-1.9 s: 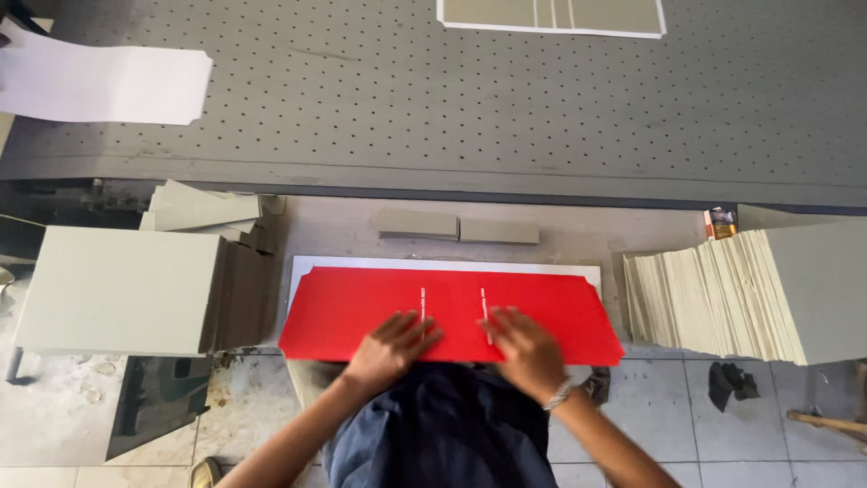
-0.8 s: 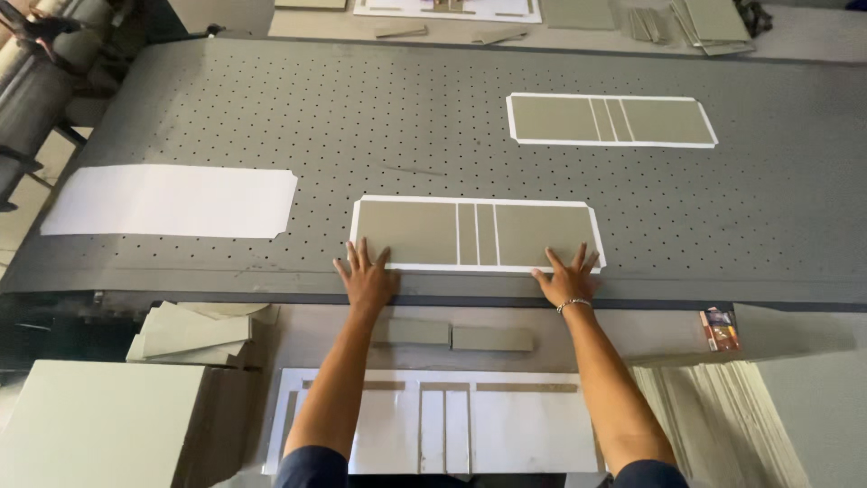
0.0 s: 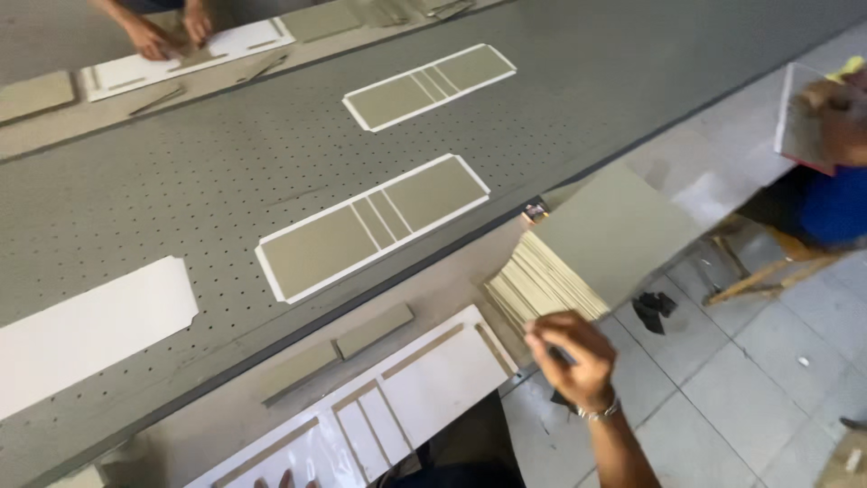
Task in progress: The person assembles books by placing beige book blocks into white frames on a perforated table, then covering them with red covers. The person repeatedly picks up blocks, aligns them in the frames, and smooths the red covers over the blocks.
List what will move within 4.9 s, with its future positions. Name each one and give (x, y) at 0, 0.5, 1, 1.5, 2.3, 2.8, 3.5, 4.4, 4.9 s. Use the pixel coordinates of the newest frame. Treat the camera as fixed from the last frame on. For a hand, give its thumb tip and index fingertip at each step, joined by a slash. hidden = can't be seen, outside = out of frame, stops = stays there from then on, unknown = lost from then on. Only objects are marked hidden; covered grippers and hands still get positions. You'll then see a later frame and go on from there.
large grey board: (612, 233) (610, 254) (459, 391) (450, 386) (448, 386) (447, 388) stops
narrow grey spine strip: (298, 369) (298, 369) (298, 369) (298, 369) (298, 369) (298, 369) (298, 369) (273, 374) (257, 395)
left hand: (315, 463)/(294, 455) (297, 467)/(275, 462) outside/(286, 487) outside/(289, 478) outside outside outside (282, 395)/(272, 366) (300, 421)/(272, 391)
right hand: (532, 334)/(531, 333) (622, 298)/(585, 284) (474, 425)/(443, 437) (464, 425)/(439, 429) (468, 419)/(442, 424) (468, 425)/(440, 428) (468, 429)/(439, 430) (389, 334)/(373, 318) (385, 345)/(384, 321)

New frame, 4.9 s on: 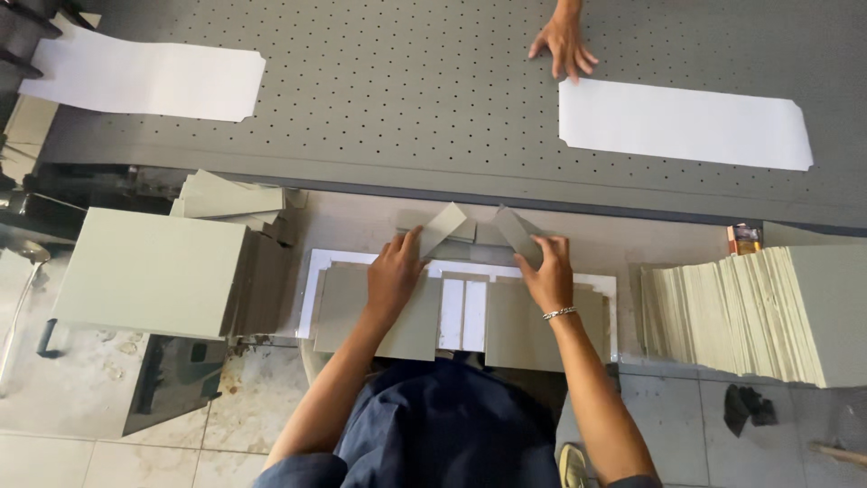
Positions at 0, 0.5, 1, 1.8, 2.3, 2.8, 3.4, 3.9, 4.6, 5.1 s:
red cover sheet with white back: (146, 77) (146, 77) (146, 77) (146, 77) (146, 77) (146, 77) (407, 86) (478, 154) (464, 294) (468, 328)
narrow grey spine strip: (438, 229) (449, 261) (449, 315) (449, 314) (449, 314) (450, 308) (462, 327) (462, 327) (462, 327) hidden
narrow grey spine strip: (519, 237) (525, 235) (478, 318) (472, 316) (473, 315) (472, 310) (483, 331) (483, 331) (483, 331) hidden
left hand: (424, 266)/(419, 230) (441, 293)/(445, 257) (452, 338)/(453, 316) (456, 329)/(453, 311) (456, 329)/(452, 304) (455, 316)/(453, 291) (463, 308)/(481, 291) (421, 178)/(420, 170) (264, 257)/(276, 257) (295, 293)/(304, 273)
right hand: (518, 259)/(532, 239) (517, 259)/(530, 231) (473, 346)/(486, 312) (460, 327)/(476, 303) (462, 326)/(468, 288) (470, 301)/(470, 290) (494, 171)/(506, 120) (590, 168)/(588, 171) (633, 264)/(629, 246) (598, 319)/(600, 304)

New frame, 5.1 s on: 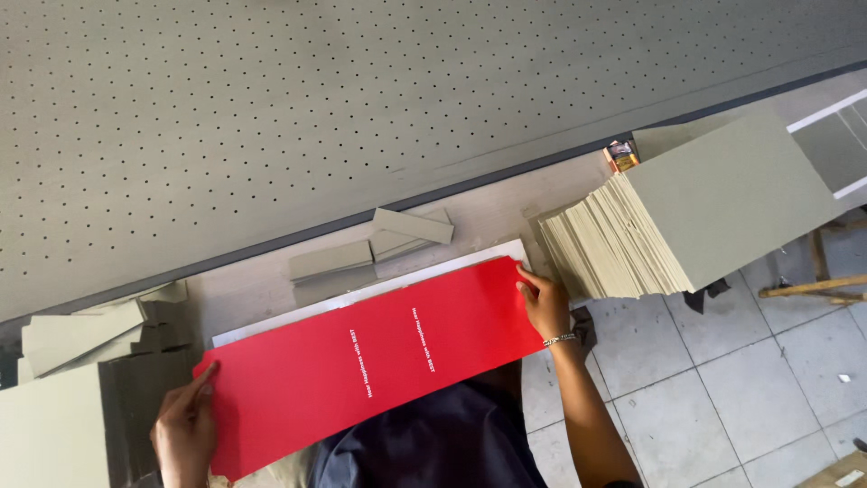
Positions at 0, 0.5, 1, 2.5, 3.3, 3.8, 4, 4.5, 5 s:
red cover sheet with white back: (386, 355) (388, 352) (353, 365) (357, 362) (360, 344) (363, 348) (361, 359) (367, 360) (370, 360)
left hand: (205, 392)/(208, 367) (213, 393)/(220, 363) (244, 382)/(246, 352) (427, 330)/(409, 297) (273, 340)/(259, 316) (319, 338)/(298, 332) (296, 346)/(268, 325) (264, 349)/(226, 343) (386, 383)/(403, 365)
right hand: (519, 282)/(517, 266) (520, 284)/(518, 266) (519, 281)/(525, 267) (525, 279)/(527, 265) (422, 303)/(430, 271) (480, 274)/(492, 239) (391, 315)/(401, 277) (484, 276)/(502, 244) (438, 362)/(403, 353)

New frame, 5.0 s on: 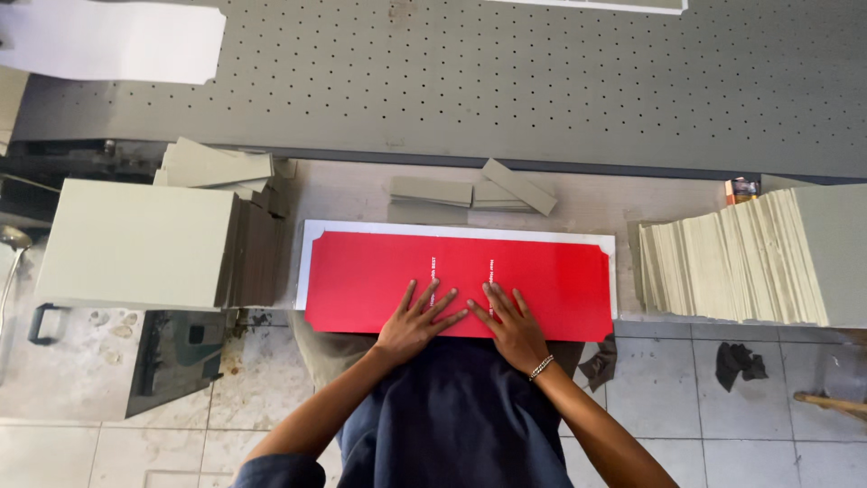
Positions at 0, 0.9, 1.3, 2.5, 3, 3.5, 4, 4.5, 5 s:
red cover sheet with white back: (461, 286) (476, 208) (474, 83) (675, 84) (675, 84) (675, 84) (675, 84) (675, 84) hidden
large grey board: hidden (578, 218) (545, 92) (761, 86) (761, 86) (761, 86) (761, 86) hidden hidden
large grey board: hidden (381, 203) (401, 78) (629, 78) (629, 78) (629, 78) (629, 78) (629, 78) hidden
narrow grey spine strip: hidden (462, 203) (465, 82) (686, 81) (686, 81) (686, 81) (686, 81) hidden hidden
narrow grey spine strip: hidden (488, 205) (484, 85) (705, 83) (705, 83) (705, 83) (705, 83) hidden hidden
large grey board: (837, 255) (837, 255) (837, 255) outside (727, 277) (549, 288) stops
large grey board: (134, 244) (134, 244) (134, 244) (134, 244) (134, 244) (134, 244) (141, 236) (112, 231) (352, 276)
left hand: (441, 323)/(464, 312) (328, 201)/(311, 182) (392, 96)/(384, 74) unknown
right hand: (491, 325)/(467, 302) (623, 223)/(642, 231) (563, 111)/(584, 90) (786, 327)/outside (724, 322)/(706, 310) (527, 323)/(508, 314) (527, 321)/(504, 309) (508, 338)/(505, 309) (504, 334)/(503, 305)

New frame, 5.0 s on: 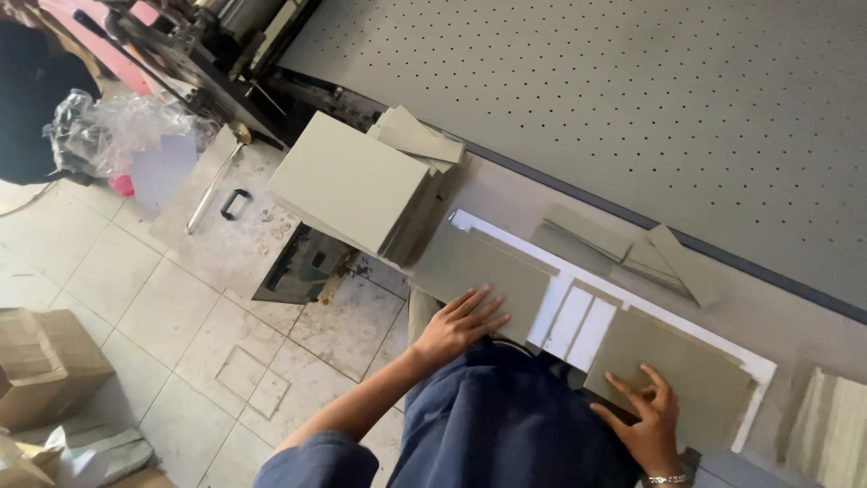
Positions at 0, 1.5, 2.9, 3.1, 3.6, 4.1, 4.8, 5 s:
large grey board: (481, 282) (500, 291) stops
narrow grey spine strip: (588, 232) (591, 237) (570, 320) (570, 320) (569, 323) stops
narrow grey spine strip: (683, 266) (677, 262) (590, 332) (590, 333) (592, 335) stops
left hand: (485, 328)/(508, 318) (555, 227)/(565, 219) (559, 341)/(573, 321) (564, 340)/(574, 321) (565, 340)/(579, 312) (570, 323)/(593, 302) (505, 285)/(489, 250) (501, 283)/(487, 250)
right hand: (596, 406)/(609, 378) (675, 293)/(691, 272) (569, 357)/(594, 335) (572, 351)/(594, 331) (589, 334)/(610, 305) (628, 344)/(652, 323) (649, 347)/(727, 345) (652, 347)/(734, 344)

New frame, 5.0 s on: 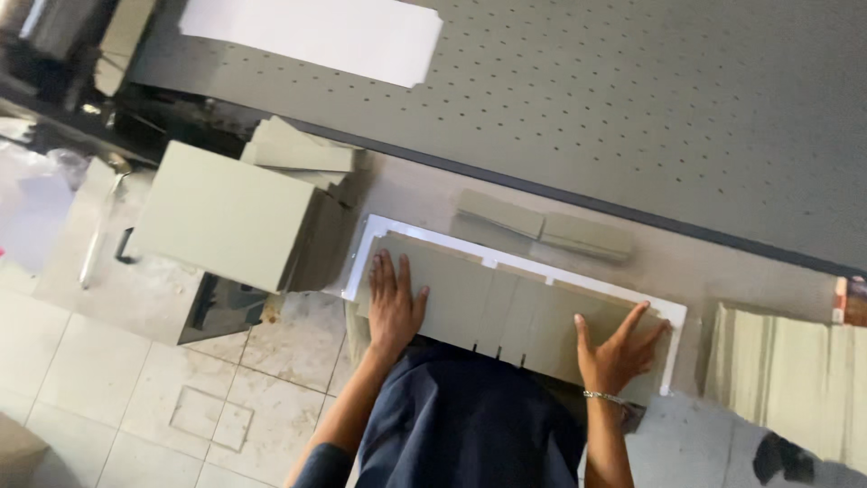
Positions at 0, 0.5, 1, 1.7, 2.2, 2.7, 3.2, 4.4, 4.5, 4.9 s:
red cover sheet with white back: (312, 33) (312, 33) (312, 33) (436, 175) (707, 254) (542, 333) (536, 326) (499, 323) stops
left hand: (424, 286)/(403, 256) (417, 255)/(396, 225) (429, 258)/(399, 221) (459, 214)/(437, 172) (412, 196)/(409, 178) (361, 260)/(371, 252) (355, 251)/(366, 237) (363, 265)/(385, 238) stops
right hand: (576, 318)/(645, 302) (609, 302)/(685, 298) (488, 162)/(504, 106) (518, 235)/(508, 236) outside (664, 349)/(665, 330) (660, 344)/(664, 326) stops

